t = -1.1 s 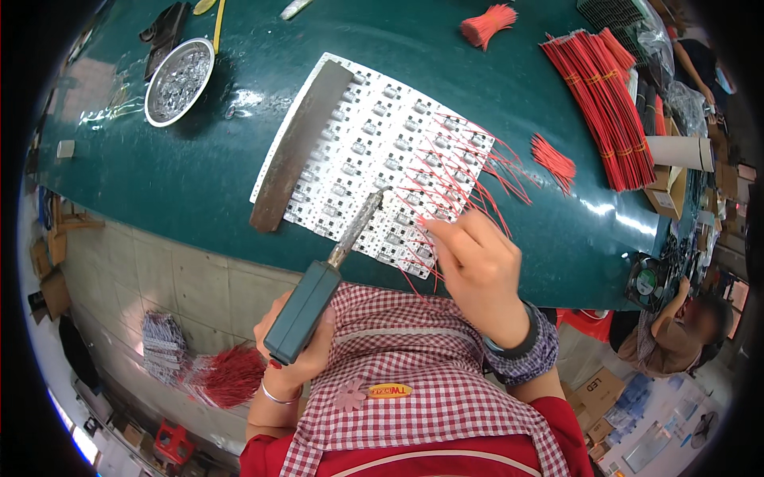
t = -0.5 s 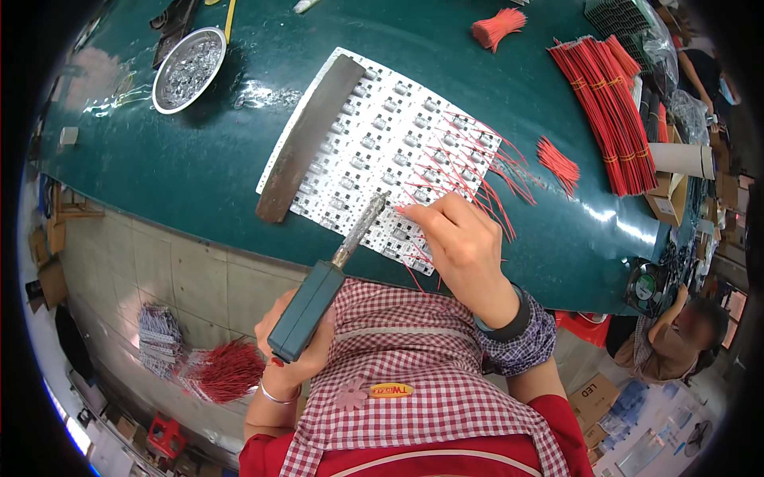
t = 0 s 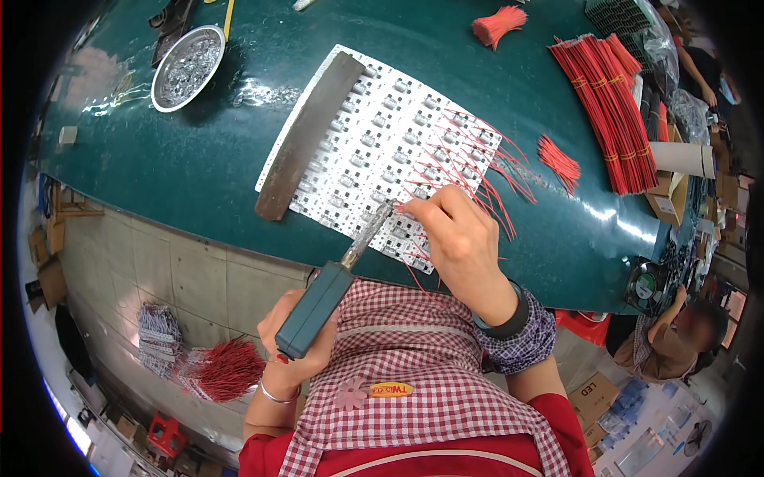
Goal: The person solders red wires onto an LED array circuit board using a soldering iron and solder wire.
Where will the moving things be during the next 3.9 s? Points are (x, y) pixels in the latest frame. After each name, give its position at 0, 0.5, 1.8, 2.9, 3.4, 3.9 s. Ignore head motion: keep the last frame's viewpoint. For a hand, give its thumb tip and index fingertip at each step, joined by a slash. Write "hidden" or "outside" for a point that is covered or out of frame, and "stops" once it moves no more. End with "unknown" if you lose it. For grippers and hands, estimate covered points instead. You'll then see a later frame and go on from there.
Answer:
right hand: (426, 217)/(410, 206) (424, 215)/(410, 205) (434, 226)/(422, 212) (405, 227)/(403, 217) (409, 225)/(403, 217) (430, 243)/(423, 235)

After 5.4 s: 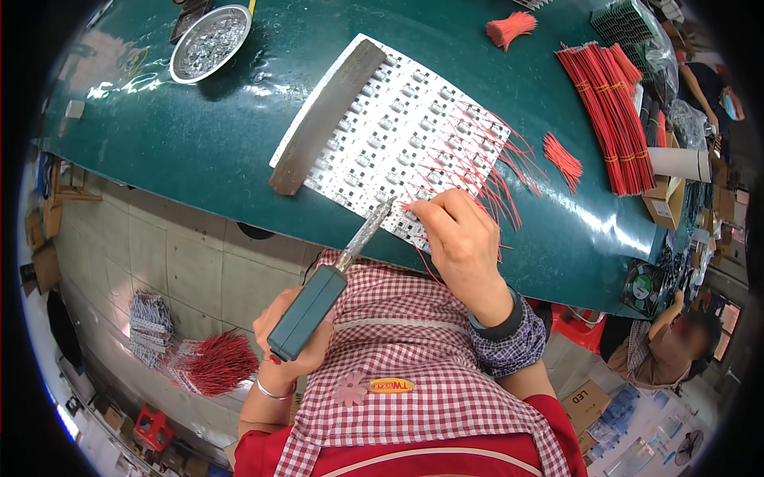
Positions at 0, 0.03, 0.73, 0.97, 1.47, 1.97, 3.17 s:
thin red wire: (406, 207) (406, 207) (396, 214) (397, 215) (396, 217) (396, 216) (415, 233)
right hand: (427, 217)/(417, 207) (425, 217)/(417, 207) (409, 230)/(405, 218) (408, 231)/(403, 216) (408, 226)/(403, 216) (409, 227)/(404, 217) (449, 256)/(448, 247)

